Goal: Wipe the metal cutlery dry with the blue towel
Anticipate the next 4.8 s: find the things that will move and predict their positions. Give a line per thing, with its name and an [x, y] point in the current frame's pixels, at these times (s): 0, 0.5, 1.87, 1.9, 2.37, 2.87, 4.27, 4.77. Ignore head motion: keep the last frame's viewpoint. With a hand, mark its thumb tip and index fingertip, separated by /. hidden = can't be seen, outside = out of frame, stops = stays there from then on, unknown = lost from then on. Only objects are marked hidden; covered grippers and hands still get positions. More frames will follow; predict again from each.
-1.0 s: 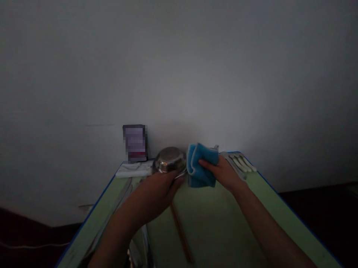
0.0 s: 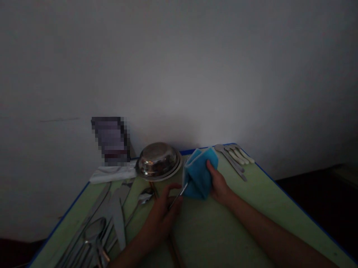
long-handled metal spoon: [185, 188] [182, 184] [182, 185] [182, 185] [185, 190] [186, 190] [186, 197] [184, 200]
left hand: [183, 197]/[182, 189] [179, 197]/[180, 186] [179, 199]/[180, 180] [179, 199]/[180, 180] [181, 203]/[185, 184] [181, 203]/[186, 187] [184, 214]/[192, 213] [182, 214]/[191, 211]
right hand: [207, 161]/[197, 161] [206, 164]/[199, 163] [205, 167]/[201, 164] [206, 167]/[201, 164] [202, 168]/[199, 169] [202, 166]/[194, 167] [200, 166]/[195, 167] [196, 178]/[194, 172]

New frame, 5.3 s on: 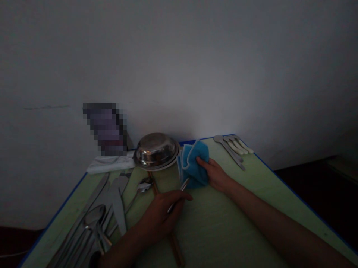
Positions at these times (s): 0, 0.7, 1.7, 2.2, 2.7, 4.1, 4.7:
blue towel: [194, 164] [197, 160] [199, 158] [200, 157] [201, 156] [199, 159] [200, 159]
long-handled metal spoon: [185, 185] [187, 175] [189, 173] [188, 171] [186, 174] [189, 179] [190, 179]
left hand: [182, 202]/[192, 200] [178, 192]/[180, 184] [181, 189]/[179, 183] [173, 180]/[185, 188] [175, 181]/[175, 197] [184, 190]/[176, 203] [182, 189]/[174, 207]
right hand: [196, 158]/[192, 159] [202, 152]/[195, 154] [205, 152]/[197, 151] [205, 151]/[198, 150] [206, 150]/[197, 150] [201, 156]/[198, 155] [203, 152]/[197, 154]

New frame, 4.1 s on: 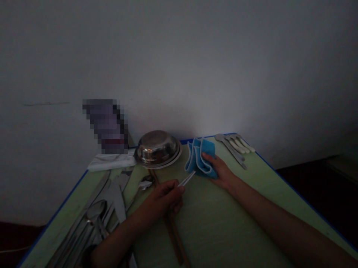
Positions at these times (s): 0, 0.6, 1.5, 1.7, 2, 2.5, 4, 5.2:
blue towel: [201, 157] [201, 157] [202, 158] [202, 157] [201, 159] [200, 157] [192, 167] [201, 157]
long-handled metal spoon: [190, 176] [192, 176] [193, 170] [191, 169] [190, 179] [187, 173] [187, 180] [193, 179]
left hand: [186, 187]/[177, 200] [184, 187]/[176, 204] [178, 179]/[178, 198] [176, 176]/[179, 192] [185, 190]/[186, 188] [179, 183]/[182, 197] [188, 193]/[184, 207] [188, 200]/[182, 215]
right hand: [202, 154]/[200, 153] [205, 150]/[199, 152] [211, 147]/[202, 148] [209, 149]/[201, 149] [205, 152]/[199, 152] [207, 148]/[198, 149] [191, 172]/[189, 165] [203, 152]/[199, 151]

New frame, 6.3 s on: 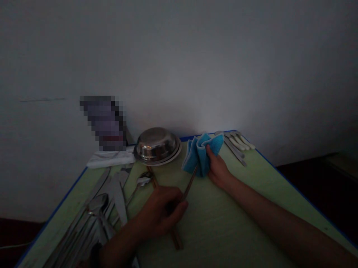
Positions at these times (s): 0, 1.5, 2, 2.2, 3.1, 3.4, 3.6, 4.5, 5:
blue towel: [201, 154] [192, 163] [187, 170] [188, 169] [190, 168] [192, 162] [195, 158] [201, 155] [201, 156]
long-handled metal spoon: [192, 177] [189, 177] [187, 167] [188, 167] [190, 168] [187, 181] [189, 177] [186, 170] [185, 177]
left hand: [185, 202]/[176, 213] [186, 192]/[185, 192] [181, 188]/[180, 194] [181, 188]/[179, 195] [184, 186]/[181, 193] [185, 190]/[180, 199] [185, 194]/[180, 202] [178, 183]/[175, 193] [180, 188]/[174, 201]
right hand: [206, 145]/[201, 147] [193, 166]/[190, 164] [187, 182]/[183, 172] [187, 185]/[181, 169] [187, 176]/[184, 168] [191, 166]/[188, 161] [196, 159]/[193, 155] [200, 154]/[199, 151] [202, 152]/[197, 150]

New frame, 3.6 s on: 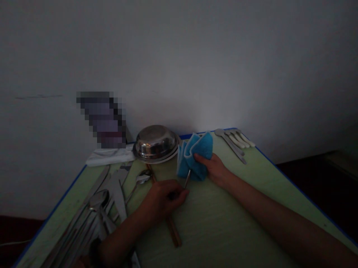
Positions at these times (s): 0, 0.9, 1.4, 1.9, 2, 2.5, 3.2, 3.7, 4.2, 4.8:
long-handled metal spoon: [189, 174] [185, 167] [184, 174] [185, 175] [185, 173] [184, 177] [184, 169] stops
left hand: [185, 191]/[179, 199] [177, 180]/[175, 190] [179, 185]/[174, 198] [179, 186]/[174, 200] [179, 186]/[174, 200] [179, 186]/[174, 201] [173, 177]/[168, 195] [175, 181]/[170, 198] stops
right hand: [196, 156]/[192, 153] [199, 151]/[198, 148] [201, 149]/[197, 147] [199, 151]/[195, 149] [200, 149]/[196, 149] [195, 157]/[193, 151] [202, 147]/[197, 148] [200, 150]/[195, 151] [197, 154]/[193, 152] [202, 149]/[195, 149]

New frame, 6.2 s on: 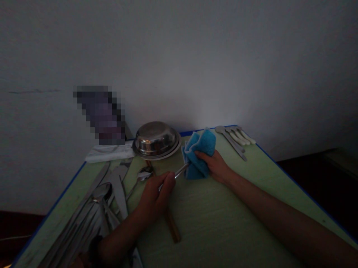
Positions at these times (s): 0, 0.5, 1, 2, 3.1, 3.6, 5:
blue towel: [199, 153] [201, 151] [200, 152] [184, 140] [180, 97] [167, 111] [182, 117]
long-handled metal spoon: [182, 169] [184, 168] [184, 167] [139, 145] [169, 105] [161, 115] hidden
left hand: [174, 176]/[170, 192] [175, 176]/[171, 193] [173, 173]/[170, 190] [111, 143]/[121, 156] [159, 129]/[158, 143] [155, 131]/[152, 149] unknown
right hand: [196, 153]/[195, 150] [200, 151]/[198, 147] [200, 146]/[194, 148] [173, 142]/[173, 137] [179, 88]/[170, 97] [161, 105]/[157, 116] [174, 104]/[180, 121]

